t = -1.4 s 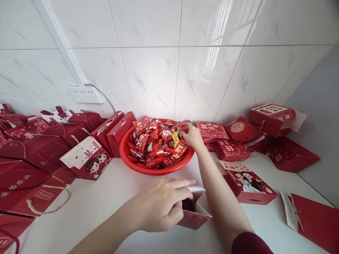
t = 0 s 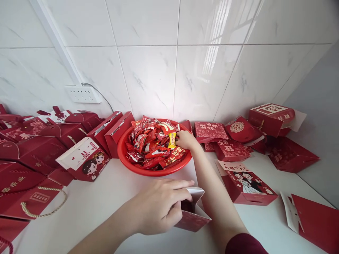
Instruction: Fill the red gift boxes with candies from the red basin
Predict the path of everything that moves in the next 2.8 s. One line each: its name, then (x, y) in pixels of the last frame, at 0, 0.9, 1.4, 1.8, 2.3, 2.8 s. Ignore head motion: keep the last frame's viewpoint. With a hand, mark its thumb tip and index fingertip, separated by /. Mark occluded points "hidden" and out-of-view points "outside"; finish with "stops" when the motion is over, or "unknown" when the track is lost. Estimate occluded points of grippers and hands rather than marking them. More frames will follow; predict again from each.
red floral gift box: (193, 212) (182, 202) (188, 225) (187, 212) (186, 210) (183, 200)
red wrapped candy: hidden (175, 123) (171, 131) (176, 121) hidden hidden
left hand: (177, 205)/(192, 208) (176, 214)/(191, 180) (177, 245)/(203, 198) (179, 229)/(200, 190) (178, 229)/(200, 190) (176, 217)/(194, 181)
right hand: (174, 140)/(174, 139) (176, 127)/(175, 126) (174, 133)/(170, 133) (182, 123)/(180, 122) (184, 136)/(180, 133) (177, 132)/(179, 136)

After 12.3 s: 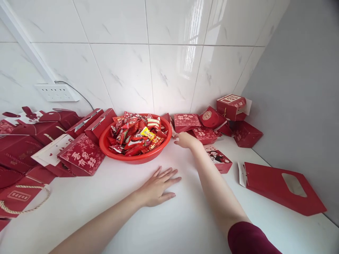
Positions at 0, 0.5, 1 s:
right hand: (174, 141)/(175, 139) (184, 139)/(187, 145) (180, 144)/(181, 145)

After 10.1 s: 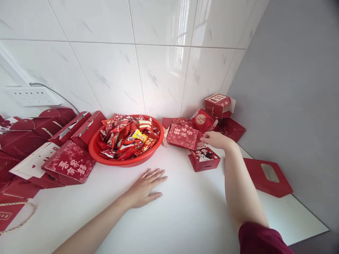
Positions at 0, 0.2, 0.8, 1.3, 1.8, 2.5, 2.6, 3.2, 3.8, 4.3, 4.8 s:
red floral gift box: (183, 136) (183, 137) (187, 148) (161, 204) (163, 201) (165, 202) (164, 202) (163, 195) (161, 188) (164, 195) (158, 185)
left hand: (161, 194)/(168, 178) (162, 196)/(168, 178) (160, 197)/(167, 180) (148, 184)/(154, 177) (149, 192)/(156, 184) (147, 191)/(155, 191) (147, 190)/(155, 189) (150, 188)/(151, 185) (153, 216)/(156, 202) (154, 222)/(154, 204) (147, 187)/(152, 182)
right hand: (202, 140)/(205, 142) (195, 142)/(200, 145) (205, 135)/(202, 135) (178, 182)/(171, 188) (172, 181)/(169, 185) (167, 184)/(177, 188) (167, 185)/(174, 186) (171, 174)/(174, 182) (169, 172)/(170, 179) (175, 183)/(167, 179) (172, 168)/(160, 164)

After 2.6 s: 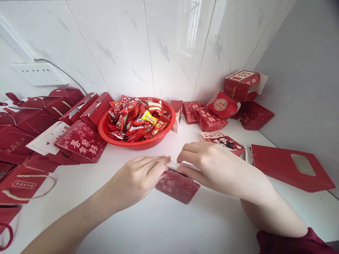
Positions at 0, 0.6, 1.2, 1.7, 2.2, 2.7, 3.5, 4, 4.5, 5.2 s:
red floral gift box: (177, 184) (176, 176) (174, 170) (177, 177) (170, 166) (164, 165) (164, 165) (164, 166) (164, 166) (163, 169)
yellow wrapped candy: (149, 118) (149, 118) (149, 118) (149, 118) (149, 118) (149, 118) (147, 117) (152, 114) (158, 115) (158, 155)
left hand: (158, 170)/(167, 170) (161, 169)/(163, 165) (165, 197)/(168, 183) (167, 203)/(165, 185) (158, 167)/(162, 163) (156, 163)/(165, 149) (155, 163)/(165, 152) (155, 162)/(165, 156) (155, 163)/(164, 157) (153, 163)/(154, 166)
right hand: (181, 166)/(188, 169) (186, 155)/(189, 164) (183, 153)/(184, 161) (189, 165)/(180, 161) (186, 149)/(172, 144) (172, 119)/(165, 119) (152, 123)/(150, 113) (151, 119)/(153, 116) (163, 128)/(159, 121) (169, 155)/(170, 161)

